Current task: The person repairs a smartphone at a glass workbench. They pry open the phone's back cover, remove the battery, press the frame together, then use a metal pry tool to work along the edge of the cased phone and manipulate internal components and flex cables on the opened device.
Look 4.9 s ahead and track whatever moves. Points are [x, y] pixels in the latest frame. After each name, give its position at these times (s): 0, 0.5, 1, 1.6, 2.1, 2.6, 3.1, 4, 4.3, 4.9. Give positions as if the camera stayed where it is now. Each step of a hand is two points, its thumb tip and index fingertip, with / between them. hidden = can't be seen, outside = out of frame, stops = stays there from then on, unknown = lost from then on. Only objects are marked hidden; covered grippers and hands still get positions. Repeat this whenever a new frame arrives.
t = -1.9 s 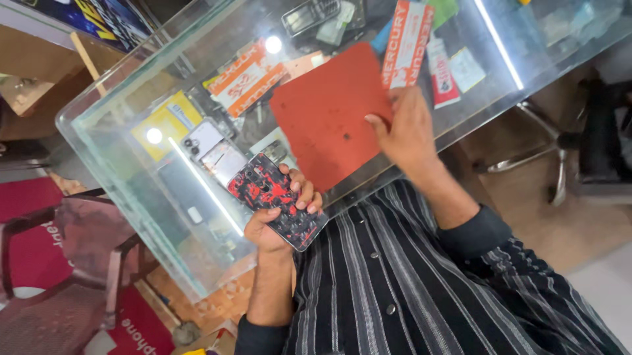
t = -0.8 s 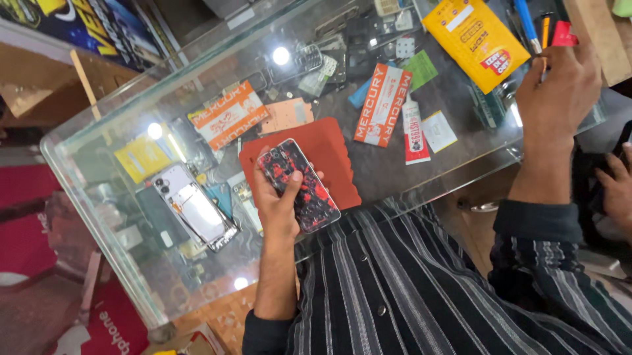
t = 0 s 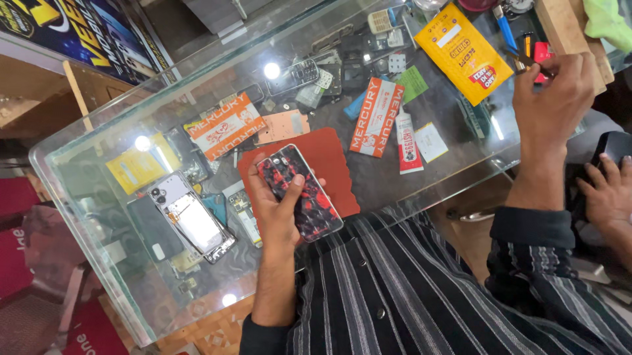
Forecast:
smartphone with orange flex cable: [299, 192] [297, 191] [296, 190] [327, 248] [326, 233] [302, 190] [339, 220] [341, 237] [340, 246] [340, 250]
black and red phone back cover: [299, 192] [297, 191] [296, 190] [327, 250] [326, 235] [302, 190] [339, 220] [342, 239] [341, 247] [340, 251]
long metal pry tool: hidden hidden hidden [390, 166] [419, 175] [389, 172] [383, 160] [469, 142] [395, 147] [464, 155]
left hand: [300, 178]/[267, 155] [298, 177]/[266, 155] [296, 176]/[264, 155] [332, 229]/[298, 210] [323, 211]/[305, 192] [235, 201]/[248, 168] [316, 223]/[358, 198] [341, 205]/[330, 187] [343, 212]/[338, 201] [344, 218]/[340, 204]
right hand: [533, 84]/[539, 81] [561, 17]/[567, 10] [560, 22]/[564, 26] [367, 167]/[365, 165] [422, 165]/[415, 139] [364, 204]/[364, 191] [367, 182]/[363, 179] [447, 143]/[434, 147] [405, 150]/[404, 125] [442, 151]/[437, 130]

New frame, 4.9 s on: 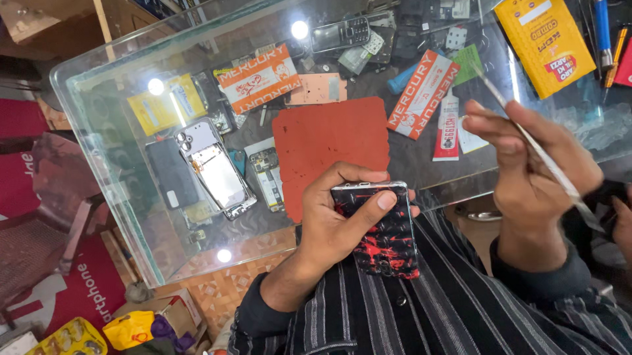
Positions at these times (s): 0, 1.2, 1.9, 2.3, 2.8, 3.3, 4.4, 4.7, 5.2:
smartphone with orange flex cable: [376, 229] [383, 234] [387, 242] [394, 245] [394, 241] [387, 232] stops
black and red phone back cover: [376, 231] [383, 236] [387, 245] [394, 249] [394, 246] [387, 235] stops
long metal pry tool: [538, 150] [527, 208] [522, 197] [532, 183] [524, 154] [498, 121] [480, 119] [473, 115] [489, 119]
left hand: [387, 197]/[384, 181] [398, 210]/[390, 191] [408, 227]/[398, 204] [420, 238]/[408, 209] [418, 229]/[404, 201] [415, 204]/[398, 181] [412, 182]/[399, 186] [415, 183]/[400, 188] [409, 181]/[385, 184]
right hand: [516, 141]/[509, 118] [478, 204]/[491, 190] [473, 209]/[476, 201] [478, 201]/[480, 201] [467, 184]/[466, 185] [438, 158]/[439, 161] [437, 172]/[435, 168] [436, 173]/[432, 169] [433, 166]/[436, 162]

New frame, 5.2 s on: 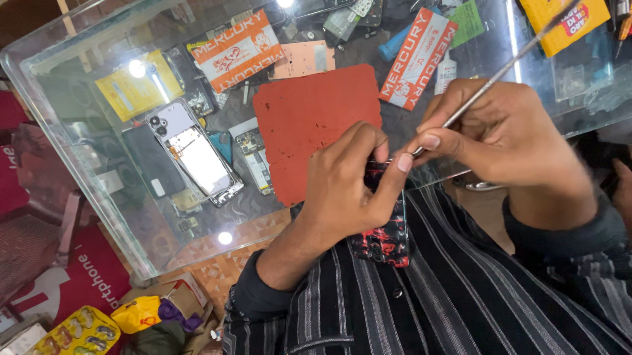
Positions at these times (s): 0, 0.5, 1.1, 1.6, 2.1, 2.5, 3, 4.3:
smartphone with orange flex cable: [378, 212] [362, 218] [364, 215] [364, 216] [366, 220] [366, 220] [363, 218] [329, 141]
black and red phone back cover: [378, 215] [362, 220] [364, 217] [364, 218] [366, 222] [366, 222] [363, 221] [327, 149]
long metal pry tool: [491, 82] [498, 200] [487, 248] [481, 226] [465, 146] [459, 144] [453, 155] [462, 148]
left hand: [403, 156]/[378, 161] [359, 161]/[340, 174] [361, 156]/[343, 167] [363, 158]/[343, 171] [374, 166]/[346, 178] [379, 176]/[348, 178] [376, 178]/[345, 177] [280, 123]/[265, 132]
right hand: [429, 138]/[433, 134] [421, 192]/[426, 181] [397, 197]/[410, 187] [407, 192]/[418, 182] [415, 168]/[414, 166] [413, 170]/[411, 172] [413, 179]/[414, 182] [411, 157]/[414, 160]

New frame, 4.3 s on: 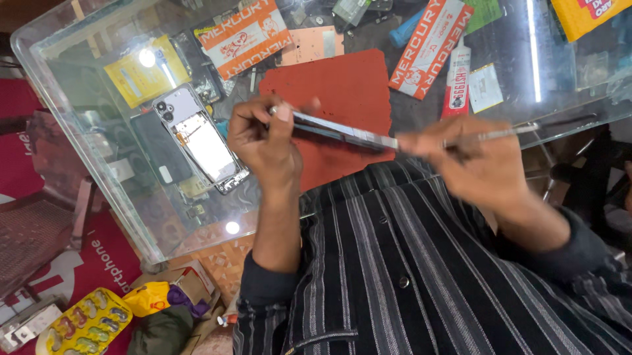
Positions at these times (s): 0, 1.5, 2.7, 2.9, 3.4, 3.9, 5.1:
smartphone with orange flex cable: [336, 129] [329, 110] [376, 72] [385, 66] [466, 17] outside [322, 121]
black and red phone back cover: [334, 137] [323, 133] [336, 116] [337, 107] [329, 94] [420, 63] [500, 21]
long metal pry tool: [474, 138] [448, 105] [440, 87] [455, 95] [527, 84] outside [454, 66]
left hand: [286, 110]/[271, 119] [283, 134]/[277, 93] [315, 111]/[312, 89] [323, 111]/[325, 97] [314, 100]/[314, 89] [409, 64]/[392, 46] [323, 133]/[323, 124]
right hand: [420, 147]/[423, 150] [407, 113]/[411, 110] [416, 87]/[416, 79] [427, 84]/[423, 77] [495, 55]/[493, 53] [605, 20]/[624, 2] [459, 65]/[430, 55]

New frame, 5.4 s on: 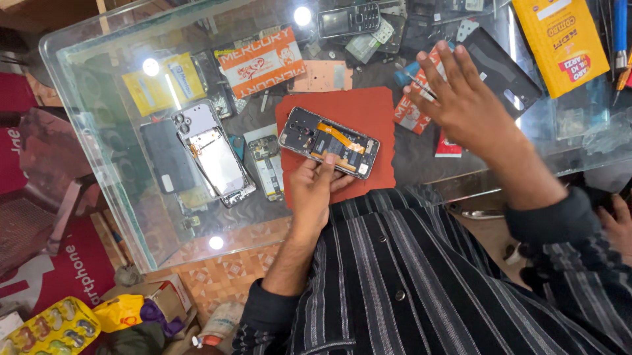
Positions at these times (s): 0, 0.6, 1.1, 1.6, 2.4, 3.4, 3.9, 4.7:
red-orange work mat: [336, 145] [337, 145] [373, 134] stops
smartphone with orange flex cable: [329, 143] [332, 147] [357, 135] [353, 133] [354, 126] [358, 130] stops
small orange screwdriver: [623, 77] [623, 77] [623, 77] [623, 77] [631, 54] [570, 64] [540, 80] [488, 107]
left hand: [328, 158]/[337, 154] [298, 167]/[274, 151] [342, 167]/[309, 127] [338, 164]/[311, 126] [341, 162]/[311, 121] [339, 163]/[316, 127] [339, 163]/[317, 127] [332, 160]/[318, 123]
right hand: [423, 116]/[402, 89] [358, 172]/[344, 133] [577, 38]/[591, 31] [551, 87]/[548, 83] [617, 84]/[624, 70] [570, 94]/[571, 90] [606, 200]/[596, 189] [440, 102]/[487, 84]

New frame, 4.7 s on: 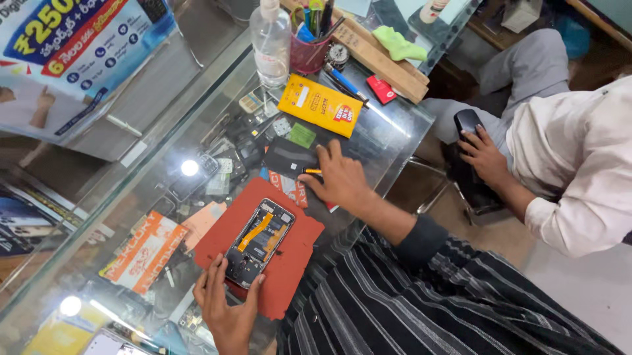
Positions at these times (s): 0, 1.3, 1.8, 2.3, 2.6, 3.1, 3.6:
smartphone with orange flex cable: [259, 244] [275, 230] stops
small orange screwdriver: [316, 172] [280, 242] [286, 260] [297, 242] [288, 242] [278, 261] [272, 258]
left hand: [259, 278]/[224, 260] [279, 274]/[240, 248] [269, 268]/[242, 251] [258, 261]/[249, 257] stops
right hand: [302, 179]/[321, 148] [289, 248]/[290, 233] [291, 257]/[290, 252] [302, 244]/[307, 230] [296, 248]/[302, 230] [289, 261]/[285, 252] [282, 260]/[273, 252]

